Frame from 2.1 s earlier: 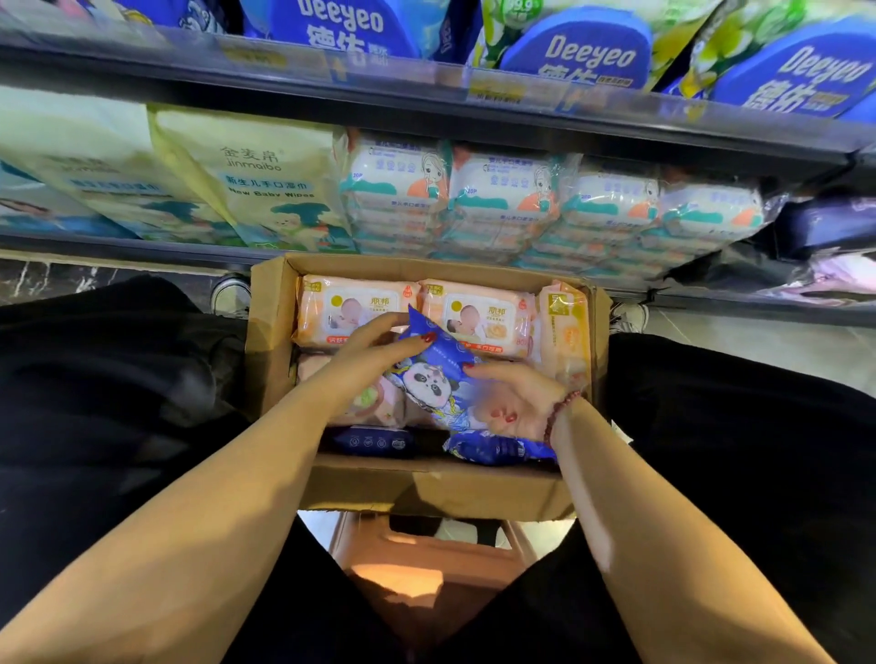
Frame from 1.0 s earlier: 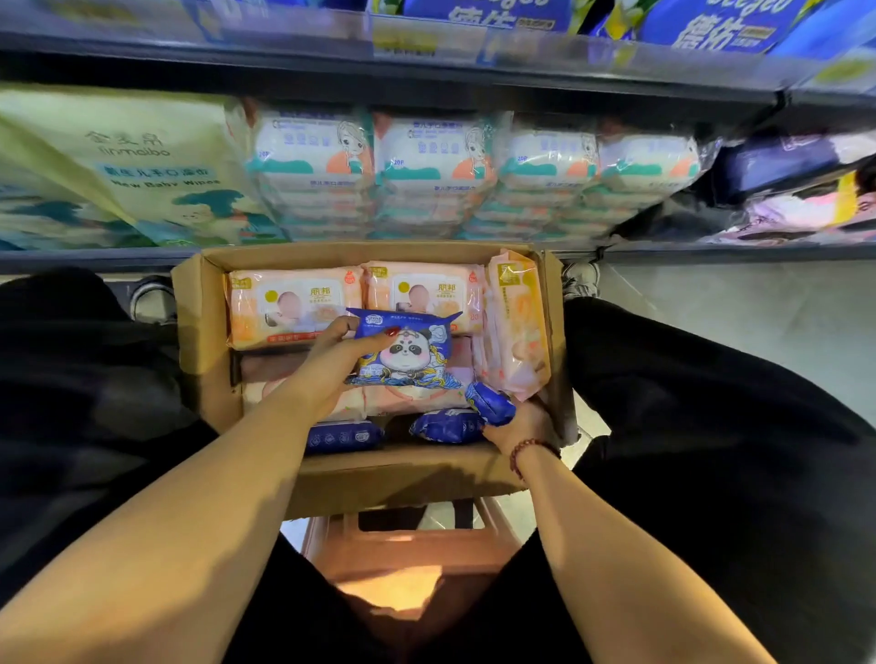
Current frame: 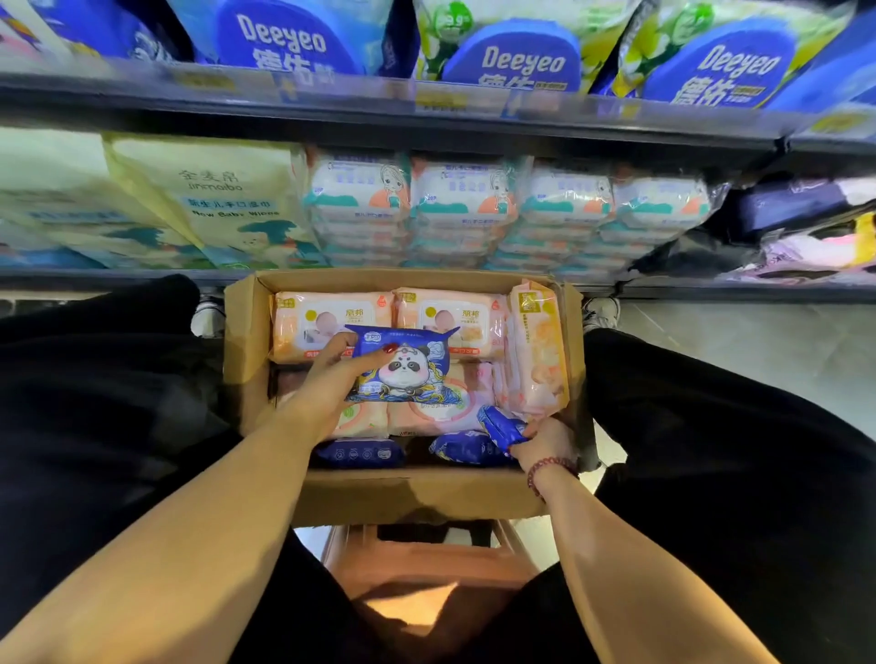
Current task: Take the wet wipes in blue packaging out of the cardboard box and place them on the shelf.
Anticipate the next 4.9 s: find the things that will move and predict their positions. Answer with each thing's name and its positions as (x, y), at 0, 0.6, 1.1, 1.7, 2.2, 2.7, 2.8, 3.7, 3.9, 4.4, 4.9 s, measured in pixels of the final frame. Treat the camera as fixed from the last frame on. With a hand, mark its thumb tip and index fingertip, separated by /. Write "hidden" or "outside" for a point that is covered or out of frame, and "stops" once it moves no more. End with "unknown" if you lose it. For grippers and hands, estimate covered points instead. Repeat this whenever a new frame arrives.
blue panda wet wipes pack: (402, 366) (397, 362) (366, 331) (333, 318) (333, 316) (332, 309) (327, 304) hidden hidden hidden hidden
blue panda wet wipes pack: (502, 429) (497, 433) (454, 378) (440, 285) (463, 285) (447, 281) (446, 267) hidden hidden hidden hidden
left hand: (392, 350)/(379, 341) (389, 345)/(372, 337) (354, 320)/(340, 317) (319, 314)/(301, 317) (319, 312)/(300, 314) (315, 305)/(300, 305) (306, 299)/(295, 293) unknown
right hand: (511, 447)/(520, 438) (514, 439)/(517, 435) (489, 373)/(501, 350) (459, 247)/(453, 248) (463, 321)/(489, 297) (447, 320)/(465, 312) (451, 308)/(462, 297) unknown

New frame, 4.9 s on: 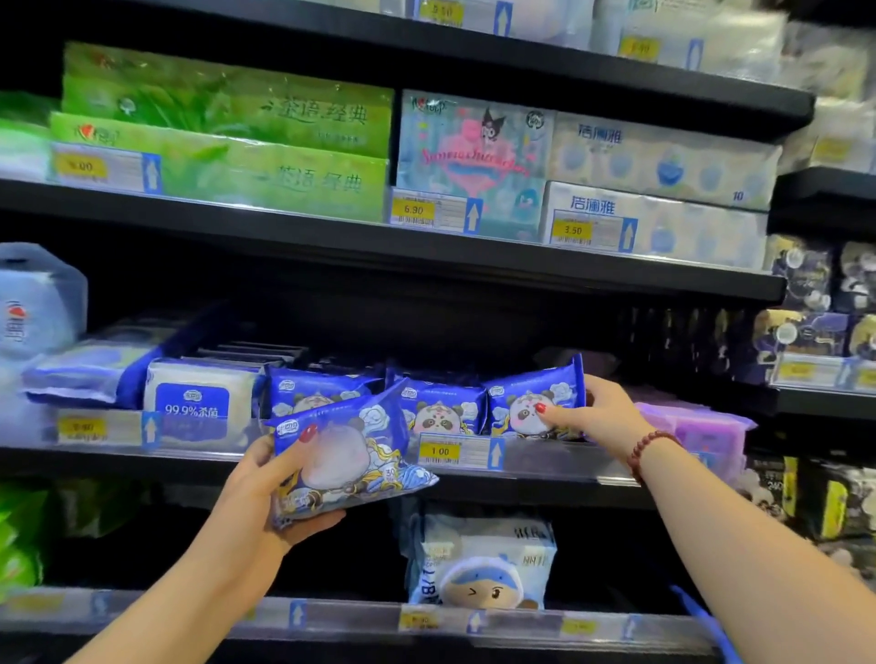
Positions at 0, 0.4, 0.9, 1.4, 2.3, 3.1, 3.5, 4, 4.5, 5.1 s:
blue panda wet wipes pack: (342, 455) (379, 455) (432, 436) (517, 393) (544, 397) (547, 425) (549, 432) (553, 427) (560, 427) hidden
blue panda wet wipes pack: (535, 404) (529, 422) (531, 425) hidden hidden hidden hidden hidden hidden hidden
left hand: (315, 444)/(323, 421) (355, 441)/(357, 420) (413, 417)/(395, 395) (515, 372)/(496, 371) (540, 404)/(510, 380) (520, 412)/(489, 432) (520, 419)/(481, 437) (524, 422)/(483, 449) (507, 444)/(505, 413) outside
right hand: (534, 414)/(544, 396) (533, 427)/(546, 396) (553, 411)/(557, 379) (534, 393)/(537, 376) (558, 399)/(565, 383) (568, 404)/(571, 385) (566, 406)/(578, 404) (568, 417)/(586, 414) (590, 430)/(616, 386) outside

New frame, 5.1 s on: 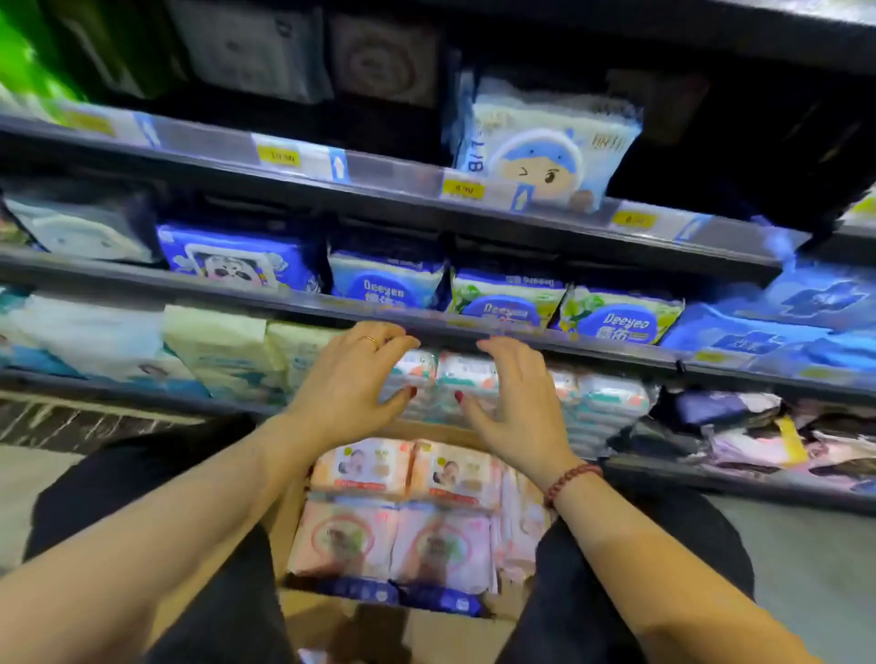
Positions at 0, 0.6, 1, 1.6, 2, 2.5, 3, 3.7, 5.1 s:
blue panda wet wipes pack: (359, 591) (359, 591) (359, 591) (350, 586) (364, 529) (374, 522) (358, 536) (347, 531) (356, 473)
blue panda wet wipes pack: (441, 600) (441, 600) (441, 600) (441, 600) (441, 600) (441, 600) (443, 605) (423, 589) (439, 462)
left hand: (412, 391)/(410, 349) (323, 533)/(316, 497) (309, 547)/(302, 522) (309, 548)/(309, 517) (341, 519)/(327, 492) (369, 524)/(362, 482) (356, 531)/(344, 504) (349, 526)/(331, 500) (359, 467)/(336, 454)
right hand: (463, 392)/(477, 347) (408, 561)/(412, 523) (394, 603)/(403, 605) (379, 589)/(385, 598) (394, 507)/(387, 505) (414, 501)/(405, 510) (464, 609)/(478, 608) (437, 588)/(450, 593) (440, 476)/(478, 434)

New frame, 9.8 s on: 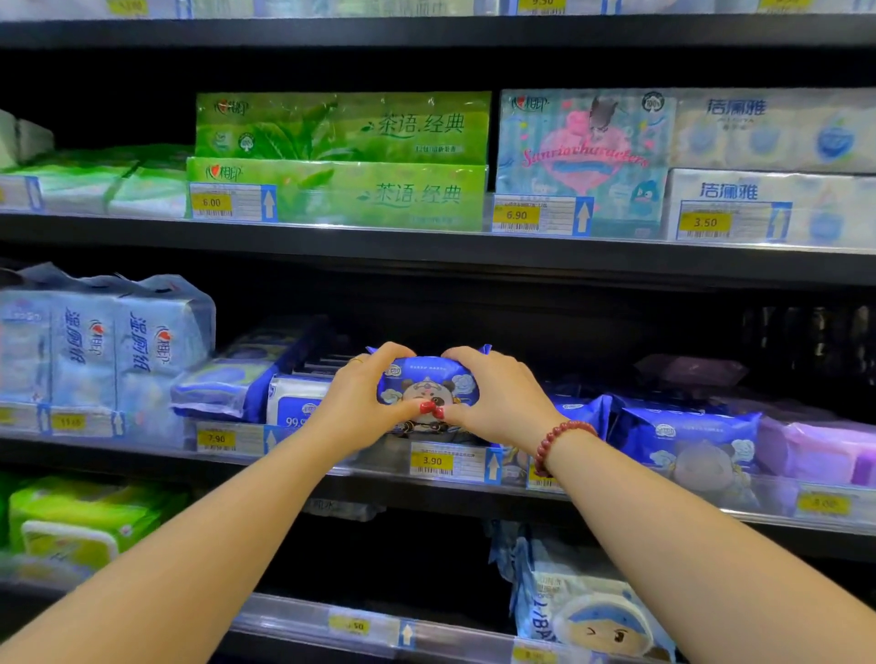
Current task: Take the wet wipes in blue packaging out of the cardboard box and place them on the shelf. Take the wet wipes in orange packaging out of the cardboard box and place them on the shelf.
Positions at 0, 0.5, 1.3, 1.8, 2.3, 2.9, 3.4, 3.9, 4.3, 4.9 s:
blue panda wet wipes pack: (426, 393) (427, 410) (435, 421) (439, 426) (437, 422) (437, 422) hidden hidden hidden hidden
left hand: (429, 401)/(415, 357) (419, 417)/(411, 367) (407, 426)/(404, 382) (411, 432)/(409, 392) (420, 532)/(429, 458) outside outside outside outside outside
right hand: (430, 401)/(438, 356) (432, 421)/(438, 358) (451, 427)/(447, 385) (457, 433)/(458, 389) (484, 540)/(481, 449) outside outside outside outside outside

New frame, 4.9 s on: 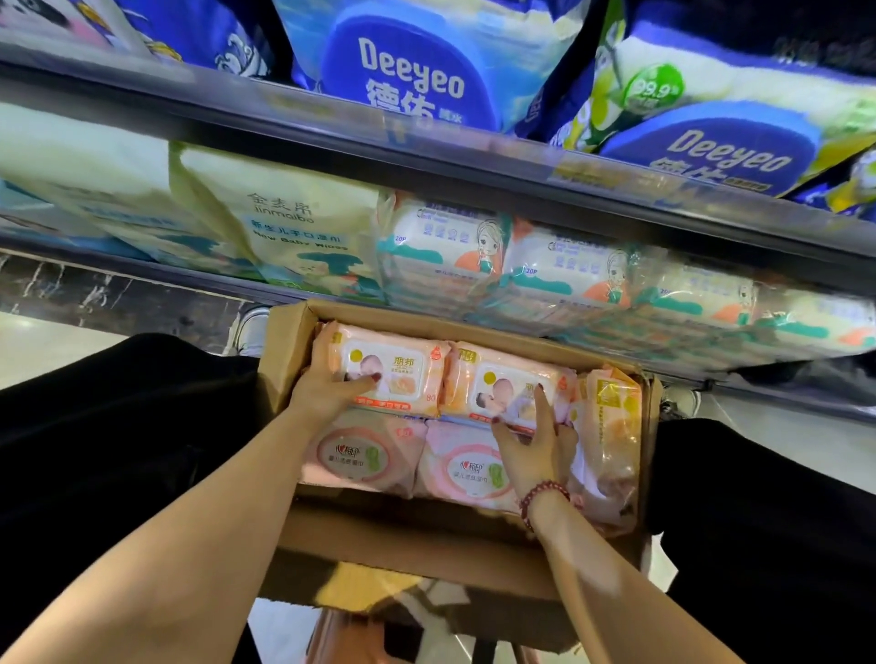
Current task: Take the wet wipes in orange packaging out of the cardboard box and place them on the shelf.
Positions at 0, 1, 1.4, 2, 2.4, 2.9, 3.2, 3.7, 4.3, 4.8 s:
orange baby wipes pack: (387, 370) (391, 366) (386, 368) (337, 360) (333, 358) (324, 357) (308, 371) (299, 374) hidden hidden
orange baby wipes pack: (506, 390) (511, 392) (505, 390) (467, 382) (464, 390) (448, 399) (473, 406) (795, 470) hidden hidden
left hand: (374, 382)/(332, 325) (394, 372)/(351, 347) (399, 367)/(362, 364) (342, 356)/(301, 350) (342, 355)/(296, 344) (334, 352)/(282, 343) (305, 362)/(253, 353) (210, 451)/(228, 314) unknown
right hand: (489, 418)/(537, 384) (487, 427)/(540, 382) (482, 435)/(522, 382) (486, 389)/(505, 379) (473, 395)/(499, 388) (442, 408)/(458, 392) (470, 417)/(490, 387) outside/(826, 402) unknown

